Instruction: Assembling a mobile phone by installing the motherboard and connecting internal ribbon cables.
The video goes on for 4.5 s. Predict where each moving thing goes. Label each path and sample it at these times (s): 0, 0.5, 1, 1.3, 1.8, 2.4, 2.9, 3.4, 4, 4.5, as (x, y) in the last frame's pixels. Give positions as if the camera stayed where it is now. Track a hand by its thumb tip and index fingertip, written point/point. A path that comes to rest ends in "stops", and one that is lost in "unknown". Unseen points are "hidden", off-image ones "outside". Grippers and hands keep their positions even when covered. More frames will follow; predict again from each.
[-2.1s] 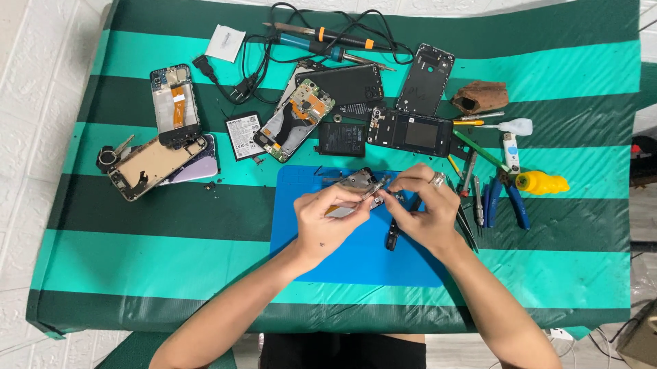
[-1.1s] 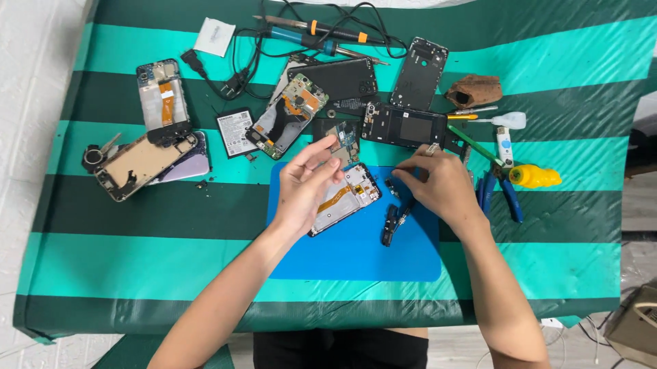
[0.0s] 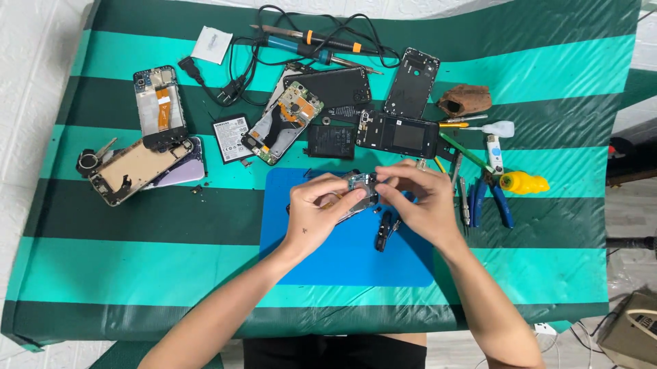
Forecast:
small blue phone motherboard: (360, 187) (351, 192) (336, 166) (336, 167) (342, 174) (358, 195) (354, 199) stops
tiny black camera module with silver connector: (376, 181) (368, 189) (366, 221) stops
tiny black square camera module: hidden hidden hidden hidden (375, 209) (373, 195) (370, 196) stops
left hand: (364, 193)/(357, 194) (360, 192)/(359, 199) (339, 173)/(335, 171) (335, 171)/(331, 169) (343, 177)/(335, 178) (357, 196)/(359, 189) (361, 197)/(369, 192) stops
right hand: (375, 189)/(375, 171) (369, 189)/(373, 185) (371, 219)/(364, 219) (374, 222)/(373, 217) (381, 212)/(380, 209) (375, 202)/(378, 193) (375, 203)/(378, 188) (373, 204)/(373, 192) (370, 207)/(370, 197) (370, 205)/(373, 181)

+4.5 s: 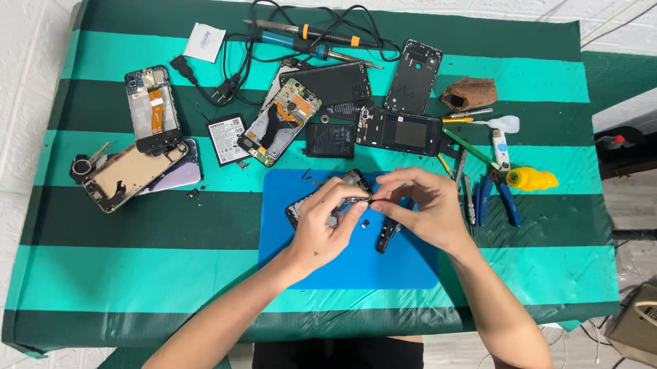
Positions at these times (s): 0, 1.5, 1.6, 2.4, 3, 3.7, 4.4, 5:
small blue phone motherboard: (352, 202) (350, 211) (350, 212) (342, 192) (343, 191) (369, 224) (368, 223) (365, 219)
tiny black camera module with silver connector: (365, 223) (365, 223) (365, 223) (364, 224) (381, 202) (389, 204) (379, 214) (374, 208)
left hand: (362, 198)/(369, 197) (361, 204)/(366, 207) (361, 205)/(366, 208) (338, 182)/(346, 178) (354, 186)/(354, 185) (362, 221)/(369, 227) stops
right hand: (372, 207)/(373, 182) (371, 210)/(370, 194) (371, 210)/(369, 194) (367, 227)/(366, 224) (384, 205)/(379, 202) (389, 207)/(393, 189) (381, 219)/(377, 206) (377, 214)/(374, 200)

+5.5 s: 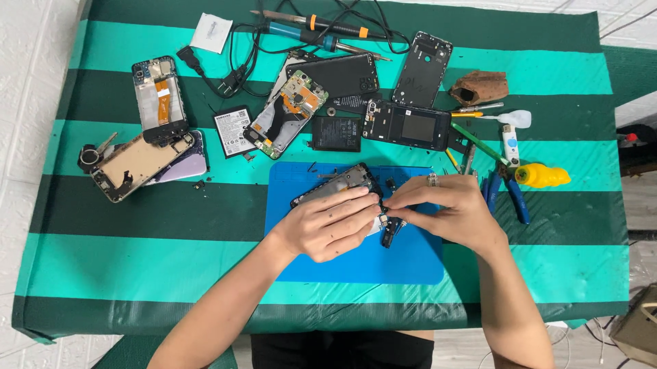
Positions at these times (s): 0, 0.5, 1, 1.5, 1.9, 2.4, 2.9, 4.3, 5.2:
small blue phone motherboard: (375, 220) (379, 222) (373, 224) (358, 195) (353, 180) (387, 148) (384, 147) (367, 168) (324, 132)
left hand: (372, 219)/(372, 223) (377, 222)/(376, 226) (375, 217)/(377, 227) (365, 200)/(356, 185) (350, 176)/(339, 163) (366, 200)/(357, 170) (355, 215)/(352, 166) (368, 188)/(359, 182) (316, 145)/(315, 146)
right hand: (390, 208)/(384, 207) (392, 214)/(389, 214) (384, 221)/(383, 218) (374, 205)/(375, 190) (362, 194)/(369, 181) (397, 160)/(403, 159) (394, 159)/(397, 156) (368, 189)/(377, 160) (159, 333)/(221, 315)

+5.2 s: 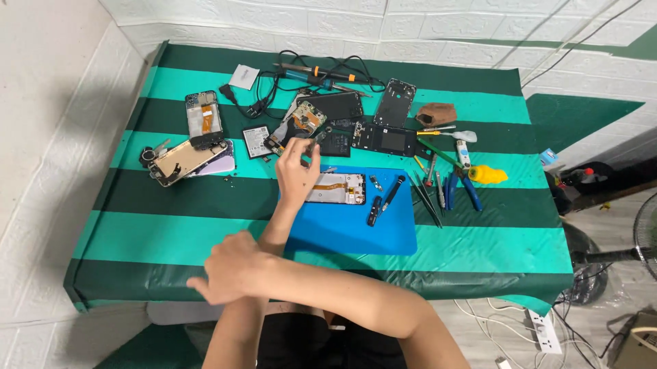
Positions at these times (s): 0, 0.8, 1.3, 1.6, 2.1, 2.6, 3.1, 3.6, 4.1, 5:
left hand: (316, 146)/(315, 147) (314, 142)/(311, 142) (315, 142)/(311, 141) (314, 144)/(311, 143) (317, 145)/(315, 145) (319, 145)/(316, 144) (322, 146)/(319, 146) (322, 150)/(321, 148) (323, 151)/(321, 149) (321, 83)/(322, 83)
right hand: (185, 284)/(233, 283) (211, 282)/(217, 281) (218, 286)/(224, 295) (208, 280)/(217, 276) (211, 282)/(217, 276) (210, 284)/(223, 282) (188, 309)/(215, 293) (201, 316)/(213, 312) (168, 342)/(197, 326) (268, 356)/(260, 337)

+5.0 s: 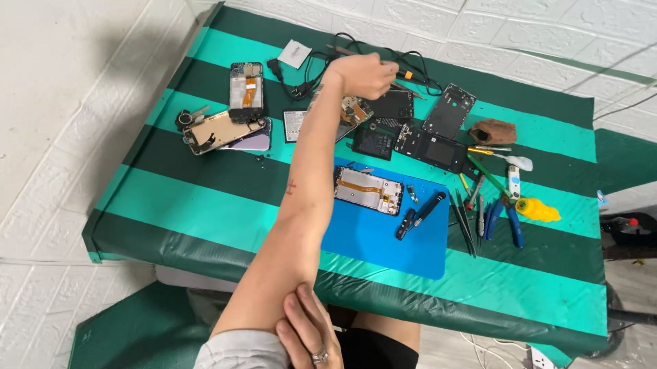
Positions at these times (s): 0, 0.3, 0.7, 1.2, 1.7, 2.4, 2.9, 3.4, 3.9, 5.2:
small blue phone motherboard: hidden hidden hidden (417, 116) (408, 154) (430, 164) (405, 182) (397, 191) stops
left hand: (375, 80)/(376, 81) (365, 85)/(375, 85) (372, 73)/(373, 65) (418, 130)/(409, 129) (404, 168)/(399, 159) (377, 211)/(388, 176) stops
right hand: (283, 344)/(280, 322) (302, 335)/(296, 310) (302, 330)/(299, 307) (420, 209)/(432, 194) (407, 160)/(413, 160) (426, 170)/(428, 154) (401, 186)/(401, 181) (397, 195)/(397, 188) stops

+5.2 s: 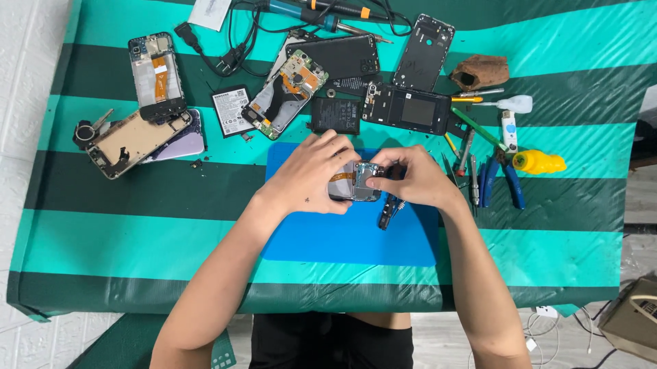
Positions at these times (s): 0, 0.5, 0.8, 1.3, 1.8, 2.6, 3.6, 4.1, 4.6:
right hand: (365, 184)/(365, 176) (365, 184)/(365, 175) (366, 184)/(366, 175) (368, 187)/(369, 176) (372, 189)/(370, 180) (372, 186)/(366, 171) (374, 186)/(373, 161) (374, 188)/(373, 162) (371, 186)/(367, 160)

